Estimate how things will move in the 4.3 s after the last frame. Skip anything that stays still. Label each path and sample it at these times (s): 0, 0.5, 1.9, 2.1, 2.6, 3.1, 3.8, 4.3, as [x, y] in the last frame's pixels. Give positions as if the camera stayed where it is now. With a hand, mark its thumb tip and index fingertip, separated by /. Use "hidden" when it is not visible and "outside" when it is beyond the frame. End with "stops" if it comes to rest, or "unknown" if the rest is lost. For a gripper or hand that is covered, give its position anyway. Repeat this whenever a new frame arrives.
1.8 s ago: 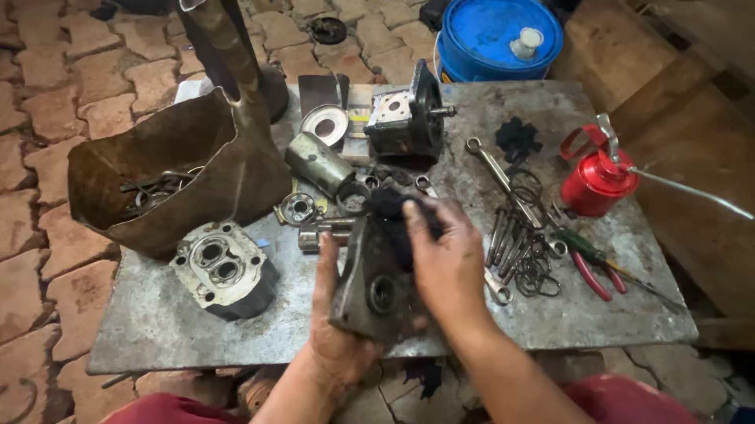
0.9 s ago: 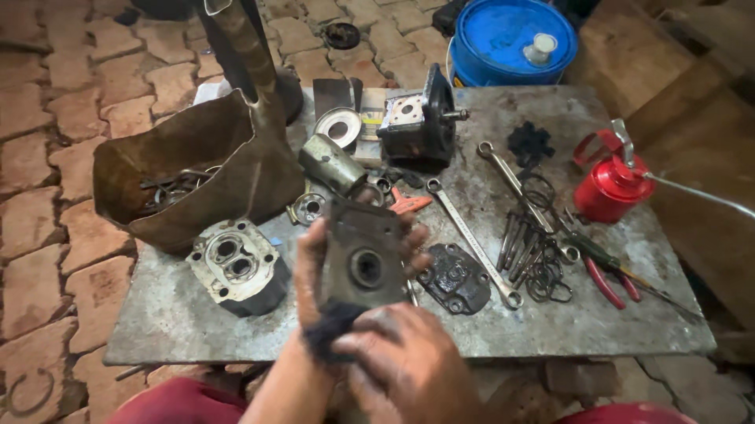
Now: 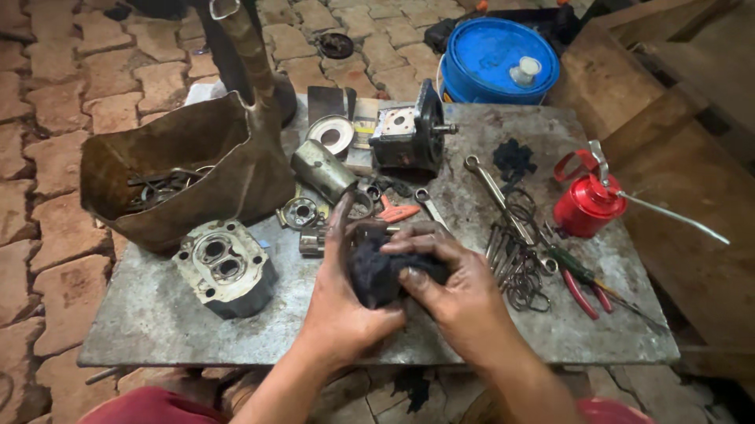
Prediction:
square metal pump cover plate: [368, 261] [373, 276] [368, 291] [365, 289] [363, 292] [359, 298] [355, 311] [372, 309]
black cleaning rag: [387, 271] [375, 248] [460, 223] [463, 216] [500, 225] [369, 247] [357, 266] [440, 245]
left hand: [397, 310]/[343, 196] [391, 317]/[323, 198] [299, 246]/[384, 235] [299, 246]/[376, 237] [281, 259]/[371, 226] [307, 261]/[362, 261] [325, 252]/[371, 263] [338, 260]/[389, 244]
right hand: [406, 270]/[397, 254] [386, 256]/[379, 249] [489, 205]/[483, 195] [497, 200]/[494, 190] [529, 186]/[516, 180] [375, 266]/[372, 243] [367, 302]/[351, 276] [470, 221]/[447, 217]

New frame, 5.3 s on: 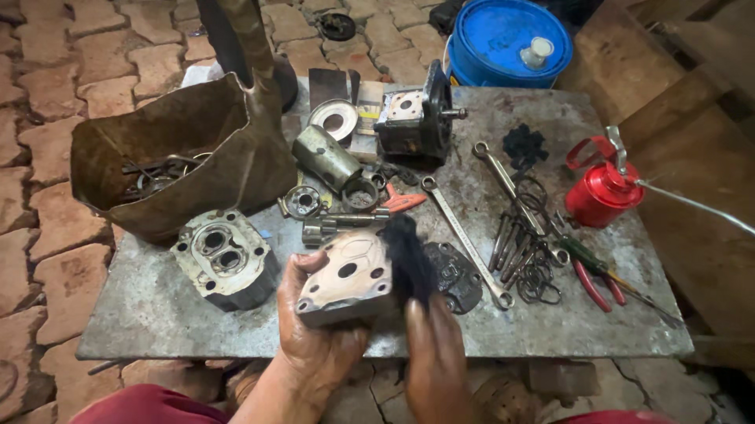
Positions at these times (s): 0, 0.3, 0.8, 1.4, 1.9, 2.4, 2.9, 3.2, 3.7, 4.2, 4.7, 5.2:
square metal pump cover plate: [347, 278] [340, 272] [340, 268] [318, 268] [365, 303] [372, 311] [368, 315] [348, 321] stops
black cleaning rag: [407, 257] [374, 279] [403, 243] [439, 249] [371, 260] [448, 220] [462, 223] [459, 220] [295, 223] [380, 268] [426, 259] [408, 236]
left hand: [316, 252]/[359, 241] [315, 250]/[351, 239] [305, 249]/[346, 235] [353, 299]/[283, 216] [385, 334]/[337, 245] [376, 352]/[385, 251] [384, 365]/[385, 249] [396, 340]/[359, 231] [278, 217]/[289, 204] [353, 234]/[354, 202] [301, 247]/[249, 190] [267, 284]/[144, 198]
right hand: [413, 326]/[419, 295] [372, 329]/[374, 267] [428, 238]/[422, 225] [463, 220]/[445, 214] [372, 268]/[367, 256] [465, 198]/[465, 183] [478, 203]/[481, 191] [479, 196]/[476, 191] [370, 260]/[318, 254] [365, 265]/[338, 257] [446, 211]/[419, 235] [408, 222]/[394, 227]

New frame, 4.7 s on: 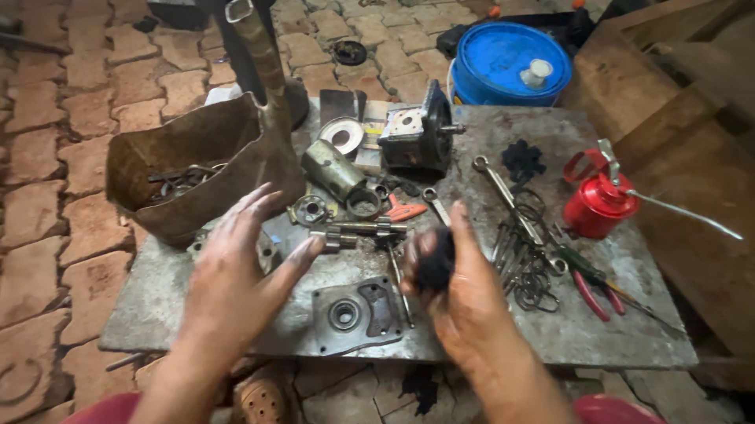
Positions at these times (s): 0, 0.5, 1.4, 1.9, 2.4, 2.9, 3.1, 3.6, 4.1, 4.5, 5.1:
black cleaning rag: [434, 259] [418, 238] [378, 259] [409, 235] [327, 310] [273, 315] [428, 210] [369, 218] [360, 247] [383, 269] [343, 313]
metal gear pump housing with twin bores: [230, 250] [244, 255] [257, 255] [276, 227] [329, 235] [372, 246] [355, 248] [336, 245] [318, 242] [323, 244] [331, 242]
left hand: [317, 246]/[271, 195] [287, 284]/[179, 204] [268, 261]/[210, 219] [201, 232]/[275, 199] [249, 232]/[317, 209] [287, 239]/[339, 223] [295, 233]/[348, 226] [273, 234]/[330, 218] [264, 232]/[324, 212] [268, 230]/[321, 209] [265, 235]/[323, 219]
right hand: [453, 213]/[428, 236] [417, 224]/[404, 230] [359, 262]/[356, 268] [405, 235]/[396, 228] [356, 323]/[339, 279] [314, 333]/[299, 298] [410, 245]/[409, 217] [405, 247]/[394, 215] [397, 266]/[387, 239] [385, 322]/[386, 255] [329, 341]/[323, 301]

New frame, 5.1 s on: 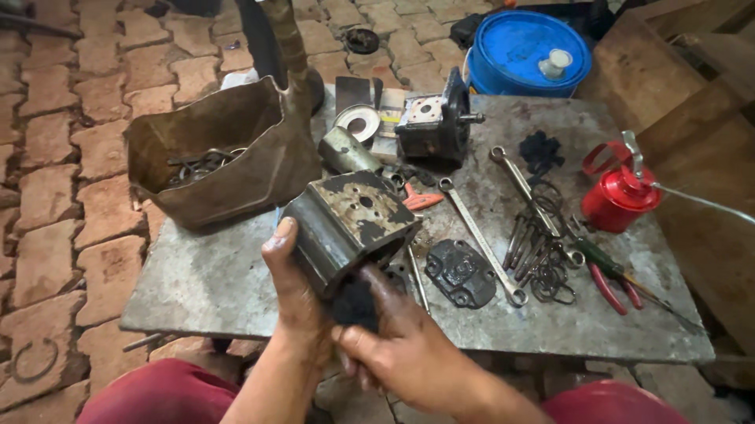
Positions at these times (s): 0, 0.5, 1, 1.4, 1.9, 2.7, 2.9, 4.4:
black cleaning rag: [354, 303] [373, 284] [420, 243] [374, 251] [362, 293] [372, 257] [373, 248] [351, 278]
metal gear pump housing with twin bores: [349, 230] [346, 231] [322, 224] [325, 225] [340, 235] [327, 226] [335, 225] [326, 226]
left hand: [278, 224]/[334, 211] [272, 224]/[329, 204] [244, 219]/[308, 200] [249, 217]/[305, 196] [283, 227]/[328, 209] [253, 213]/[311, 192] [270, 215]/[318, 195] [265, 224]/[307, 199]
right hand: [341, 330]/[334, 291] [367, 339]/[355, 271] [409, 280]/[415, 248] [394, 293]/[399, 255] [349, 307]/[352, 278] [361, 301]/[369, 249] [358, 292]/[368, 251] [350, 293]/[356, 278]

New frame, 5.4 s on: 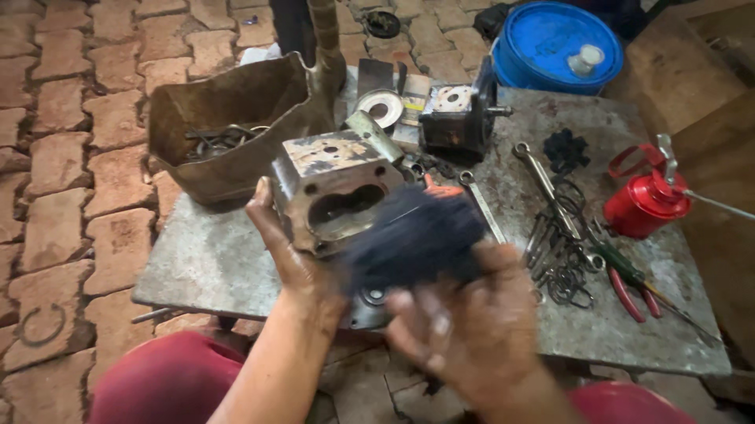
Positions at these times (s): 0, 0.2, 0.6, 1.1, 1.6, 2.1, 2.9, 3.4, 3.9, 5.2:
black cleaning rag: [413, 239] [470, 200] [392, 235] [378, 278] [424, 199] [471, 196] [426, 208] [434, 222] [459, 236] [421, 257]
metal gear pump housing with twin bores: [336, 192] [339, 203] [350, 206] [362, 211] [380, 231] [355, 210] [379, 231] [396, 257] [401, 268] [393, 269]
left hand: [250, 189]/[327, 159] [256, 193]/[328, 162] [271, 193]/[336, 173] [287, 196]/[338, 182] [322, 201]/[366, 195] [284, 186]/[356, 171] [350, 217]/[372, 205] [415, 302]/[371, 214] [414, 318]/[353, 213] [413, 317]/[358, 230]
right hand: [478, 239]/[431, 250] [480, 213]/[453, 231] [403, 285]/[408, 231] [396, 292]/[392, 256] [429, 195]/[414, 182] [494, 180]/[474, 176] [429, 209]/[405, 195] [442, 212]/[410, 201] [475, 212]/[436, 201] [438, 298]/[425, 264]

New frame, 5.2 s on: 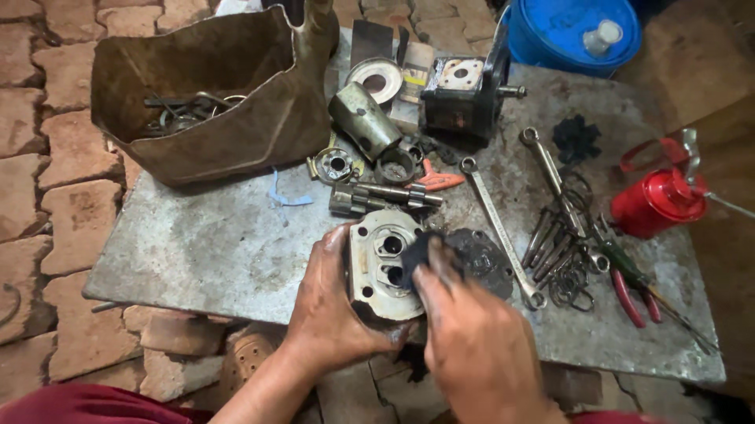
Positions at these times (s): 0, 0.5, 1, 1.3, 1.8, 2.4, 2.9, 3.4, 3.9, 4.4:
black cleaning rag: [422, 257] [380, 279] [430, 262] [439, 272] [426, 260] [427, 284] [407, 240] [402, 288] [429, 257] [407, 304]
metal gear pump housing with twin bores: [388, 269] [397, 259] [398, 268] [398, 268] [398, 266] [401, 265] [397, 264] [400, 260] [404, 268] [404, 257]
right hand: [440, 305]/[426, 266] [416, 293]/[400, 251] [458, 292]/[436, 267] [465, 287]/[444, 263] [451, 278]/[436, 252] [443, 283]/[436, 256] [420, 264]/[419, 235] [438, 312]/[425, 287] [452, 283]/[444, 257] [436, 325]/[424, 302]

